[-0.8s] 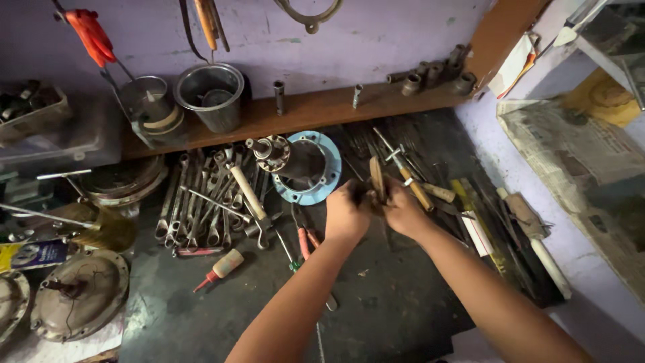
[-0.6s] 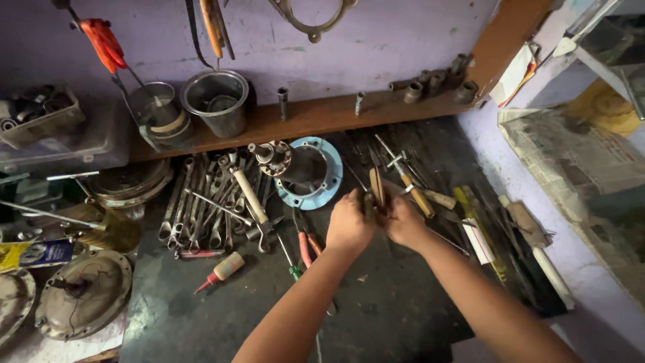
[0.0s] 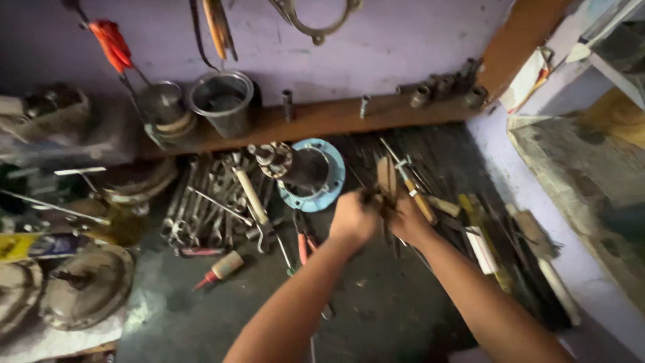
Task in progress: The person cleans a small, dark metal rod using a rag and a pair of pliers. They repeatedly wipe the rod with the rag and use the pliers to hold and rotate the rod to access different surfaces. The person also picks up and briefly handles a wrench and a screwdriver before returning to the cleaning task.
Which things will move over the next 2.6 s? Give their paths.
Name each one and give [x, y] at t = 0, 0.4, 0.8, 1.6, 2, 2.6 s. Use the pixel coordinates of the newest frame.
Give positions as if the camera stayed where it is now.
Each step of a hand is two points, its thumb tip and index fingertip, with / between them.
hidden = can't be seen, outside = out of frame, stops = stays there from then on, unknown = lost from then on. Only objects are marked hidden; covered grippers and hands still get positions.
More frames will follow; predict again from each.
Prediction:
metal tool with flat brown blades and a dark rod: [387, 186] [384, 184] [399, 180] [401, 180] [410, 176] [414, 178]
small dark rag: [371, 200] [339, 208] [271, 232] [272, 230] [329, 220] [345, 209]
left hand: [376, 195]/[374, 194] [353, 204]/[348, 208] [280, 239]/[281, 232] [279, 237]/[276, 235] [334, 224]/[332, 218] [341, 210]/[342, 207]
right hand: [382, 200]/[378, 187] [380, 202]/[375, 191] [389, 200]/[388, 182] [389, 202]/[388, 184] [400, 199]/[398, 181] [401, 199]/[401, 179]

